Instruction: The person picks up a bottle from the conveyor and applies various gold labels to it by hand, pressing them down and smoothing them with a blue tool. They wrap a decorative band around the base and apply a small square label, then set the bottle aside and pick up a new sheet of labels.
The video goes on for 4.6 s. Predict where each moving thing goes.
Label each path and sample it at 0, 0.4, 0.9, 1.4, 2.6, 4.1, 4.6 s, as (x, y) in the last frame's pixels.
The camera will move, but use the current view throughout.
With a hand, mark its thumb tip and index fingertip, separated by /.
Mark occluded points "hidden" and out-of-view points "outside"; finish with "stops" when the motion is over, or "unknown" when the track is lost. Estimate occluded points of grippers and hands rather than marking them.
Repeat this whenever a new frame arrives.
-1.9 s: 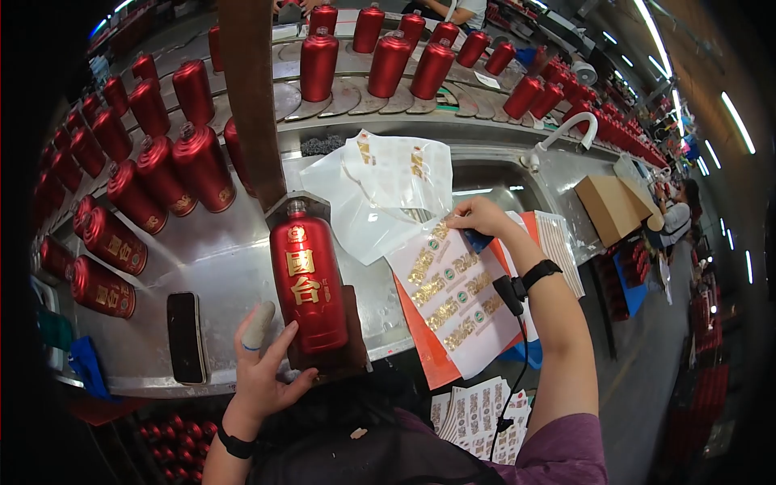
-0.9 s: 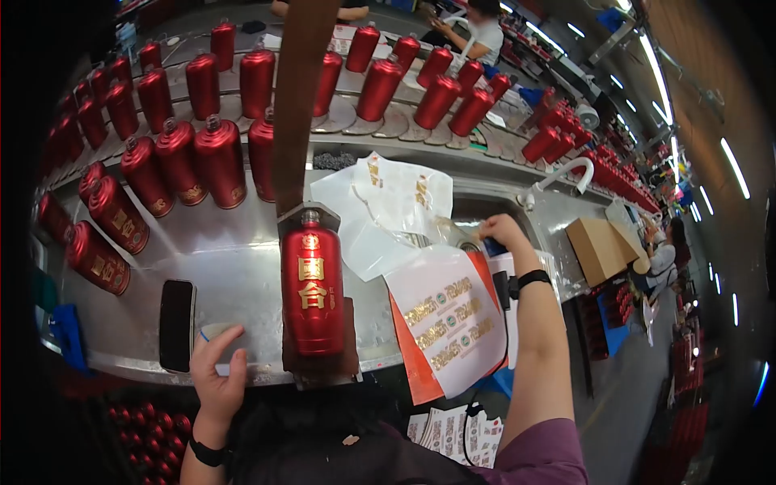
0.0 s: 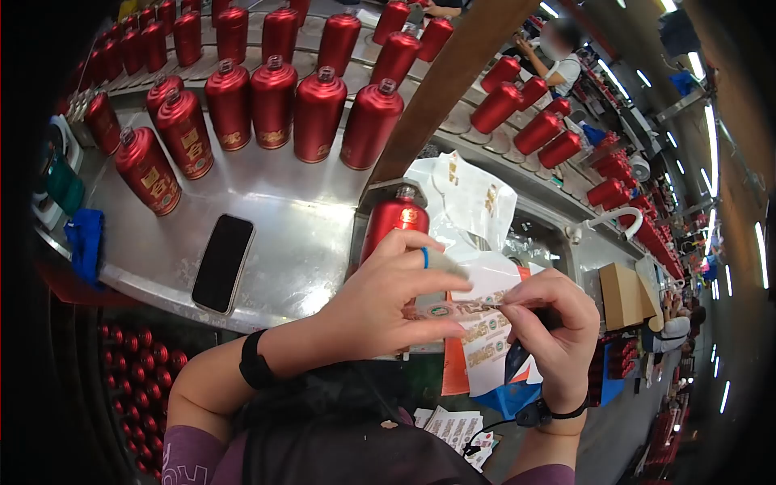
red bottle with gold characters: (396, 224) (396, 224) (396, 224) (396, 224) (385, 238) stops
gold decorative band label: (444, 310) (396, 312) (387, 296) (383, 294) (378, 291) stops
blue squeegee: (515, 356) (459, 366) (436, 347) (432, 348) (413, 328) (414, 333) (417, 322)
left hand: (447, 332)/(458, 281) (351, 313)/(353, 307) (343, 292)/(341, 290) (338, 283)/(341, 285) (359, 277)/(351, 240) (369, 300)/(354, 241) (362, 267)/(357, 241)
right hand: (503, 310)/(507, 302) (448, 323)/(451, 316) (431, 303)/(430, 301) (425, 300)/(424, 299) (394, 289)/(406, 250) (383, 303)/(402, 244) (393, 283)/(400, 246)

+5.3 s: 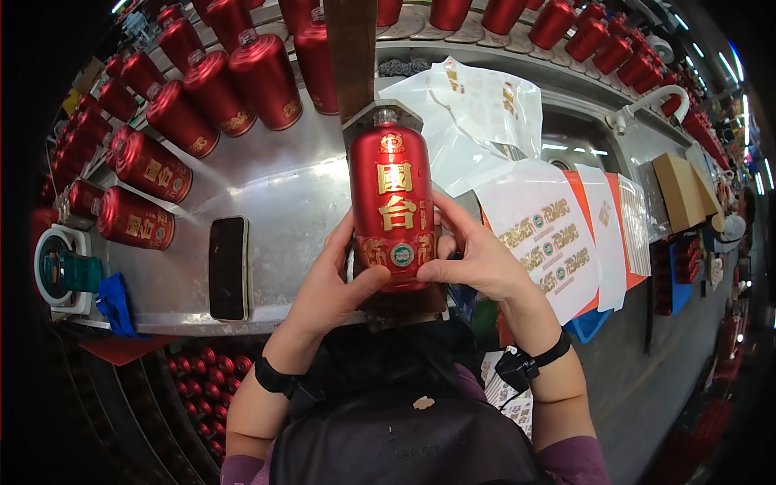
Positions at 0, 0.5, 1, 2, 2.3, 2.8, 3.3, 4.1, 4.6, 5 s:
red bottle with gold characters: (393, 200) (398, 203) (398, 201) (412, 200) (415, 199) (414, 198) (414, 197) (414, 198) (413, 193) (421, 200)
gold decorative band label: (400, 255) (405, 254) (406, 251) (410, 250) (414, 249) (419, 248) (424, 251) (425, 252) (419, 253) (412, 252)
blue squeegee: (461, 288) (465, 287) (468, 285) hidden hidden (478, 302) (482, 289) (480, 286) (459, 231) (499, 258)
left hand: (391, 268)/(368, 205) (374, 242)/(374, 205) (371, 241)/(376, 205) (403, 266)/(383, 210) unknown
right hand: (418, 278)/(422, 194) (422, 254)/(424, 191) (428, 250)/(428, 189) (436, 274)/(443, 198) (442, 267)/(447, 197) (439, 265)/(448, 197) (437, 247)/(441, 192) (446, 238)/(443, 192) (463, 226)/(462, 188) (506, 214)/(483, 209)

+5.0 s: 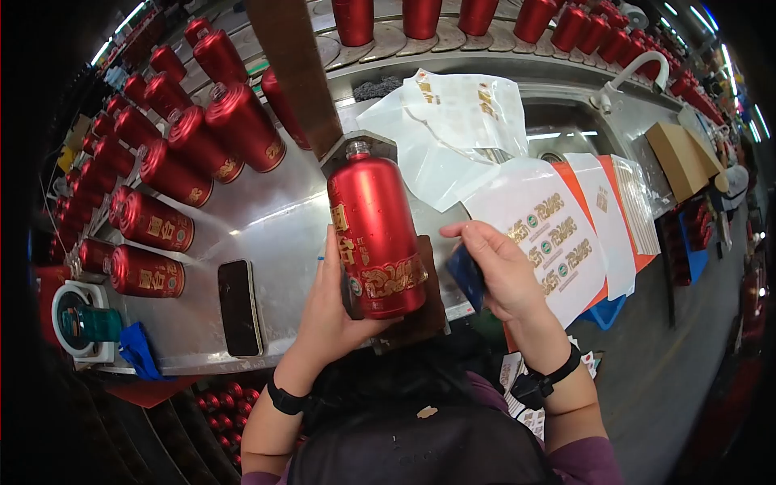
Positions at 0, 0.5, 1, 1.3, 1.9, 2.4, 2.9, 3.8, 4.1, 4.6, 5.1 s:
red bottle with gold characters: (376, 233) (374, 227) (381, 230) (380, 228) (382, 230) (383, 227) (382, 227) (374, 228) (374, 229) (372, 229) (359, 234)
gold decorative band label: (378, 283) (382, 277) (390, 275) (390, 274) (393, 272) (388, 273) (392, 275) (391, 272) (391, 271) (388, 272) (377, 273)
blue squeegee: (466, 275) (433, 308) (463, 230) (460, 261) (470, 248) (467, 215) (468, 197) (460, 313) (466, 306) (462, 289) (464, 273)
left hand: (398, 315)/(328, 223) (378, 281)/(337, 225) (378, 279)/(338, 225) (379, 277)/(340, 222) (381, 280)/(339, 220) (389, 308)/(334, 222) (397, 300)/(327, 222) (367, 270)/(348, 226) (360, 272)/(348, 228) (360, 275)/(346, 229) (401, 321)/(321, 228)
right hand: (465, 231)/(444, 229) (406, 267)/(412, 233) (454, 233)/(448, 203) (450, 263)/(444, 244) (458, 252)/(457, 235) (454, 236)/(448, 215) (460, 224)/(448, 201) (452, 320)/(452, 303) (455, 316)/(461, 298) (453, 299)/(461, 273) (459, 279)/(468, 255)

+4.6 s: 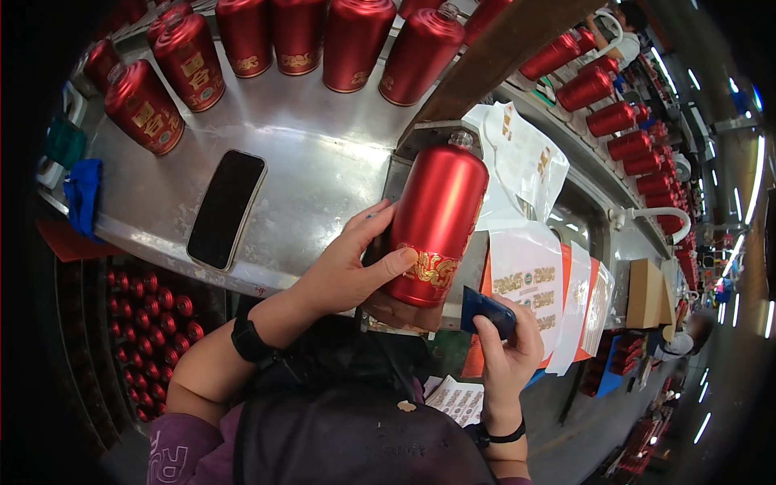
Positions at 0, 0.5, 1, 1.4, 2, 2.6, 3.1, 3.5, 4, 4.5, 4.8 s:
red bottle with gold characters: (438, 222) (431, 222) (425, 217) (421, 217) (421, 216) (413, 215) (412, 208) (407, 208) (410, 201) (411, 206) (411, 207)
gold decorative band label: (430, 268) (426, 265) (424, 263) (419, 263) (418, 263) (413, 259) (408, 258) (402, 255) (401, 255) (390, 252) (390, 252)
blue squeegee: (486, 314) (492, 302) (487, 301) (481, 298) (476, 298) (469, 292) (386, 306) (396, 290) (363, 288) (421, 271) (421, 273)
left hand: (410, 259)/(403, 205) (418, 317)/(392, 191) (403, 255)/(388, 193) (397, 257)/(384, 189) (399, 245)/(391, 186) (390, 269)/(374, 186) (398, 303)/(366, 178) (397, 302)/(373, 171) (392, 294)/(379, 173) (388, 300)/(376, 173) (388, 300)/(376, 173)
right hand: (474, 319)/(492, 302) (486, 305)/(503, 289) (481, 304)/(496, 291) (475, 303)/(489, 289) (473, 301)/(484, 286) (464, 294)/(477, 276) (411, 316)/(385, 283) (408, 314)/(387, 283) (402, 304)/(385, 266) (427, 297)/(416, 266) (441, 290)/(428, 264)

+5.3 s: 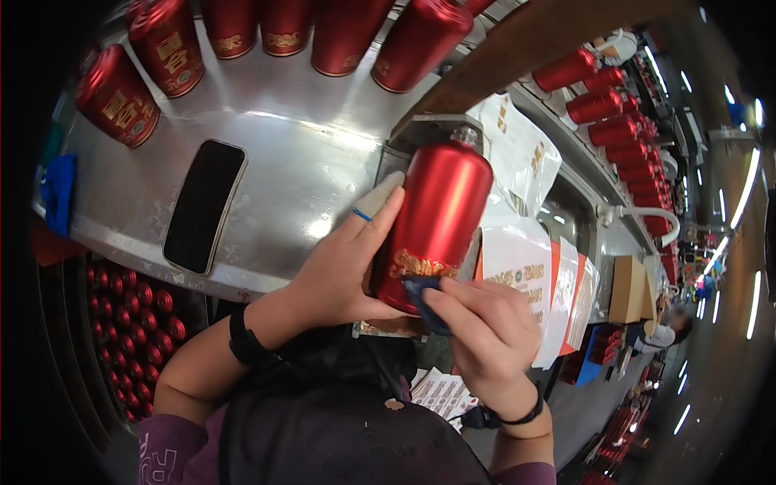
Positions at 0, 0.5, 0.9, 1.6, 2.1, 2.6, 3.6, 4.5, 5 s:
blue squeegee: (426, 301) (449, 314) (431, 293) (435, 306) (467, 291) (400, 331) (494, 282) (473, 309) (445, 296)
left hand: (406, 306)/(401, 186) (415, 312)/(420, 195) (418, 297)/(429, 191) (406, 301)/(406, 186) (407, 303)/(408, 187) (411, 300)/(410, 185) (406, 312)/(396, 192) (409, 297)/(415, 185) (408, 297)/(414, 191)
right hand: (435, 338)/(422, 306) (460, 326)/(461, 305) (454, 311)/(450, 287) (459, 316)/(457, 294) (475, 310)/(478, 284) (416, 362)/(407, 338) (480, 290)/(488, 277) (470, 319)/(478, 296) (461, 319)/(461, 291)

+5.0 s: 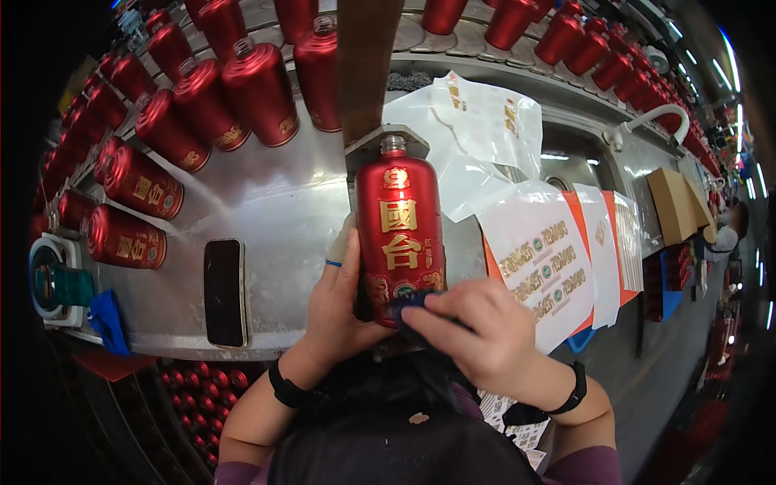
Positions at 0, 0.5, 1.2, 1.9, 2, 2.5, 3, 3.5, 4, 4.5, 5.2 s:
blue squeegee: (412, 309) (403, 316) (470, 267) (472, 272) (481, 266) (470, 265) (490, 260) (535, 204) (473, 144) (483, 138) (603, 162)
small gold label: (456, 95) (456, 95) (456, 95) (456, 95) (456, 95) (456, 95) (456, 95) (456, 95) (455, 92) (455, 94) (567, 150)
left hand: (407, 315)/(353, 224) (405, 315)/(352, 226) (404, 318)/(352, 228) (406, 311)/(408, 253) (408, 312)/(412, 254) (414, 312)/(415, 253) (420, 312)/(421, 252) (393, 313)/(377, 249) (371, 342)/(358, 300) (352, 339)/(348, 308) (346, 334)/(346, 306)
right hand: (443, 325)/(423, 301) (437, 325)/(405, 309) (460, 273)/(463, 253) (465, 280)/(467, 261) (474, 273)/(477, 256) (467, 271)/(468, 253) (479, 271)/(482, 256) (539, 197)/(536, 174) (448, 119)/(459, 126) (465, 109)/(467, 112) (587, 131)/(576, 122)

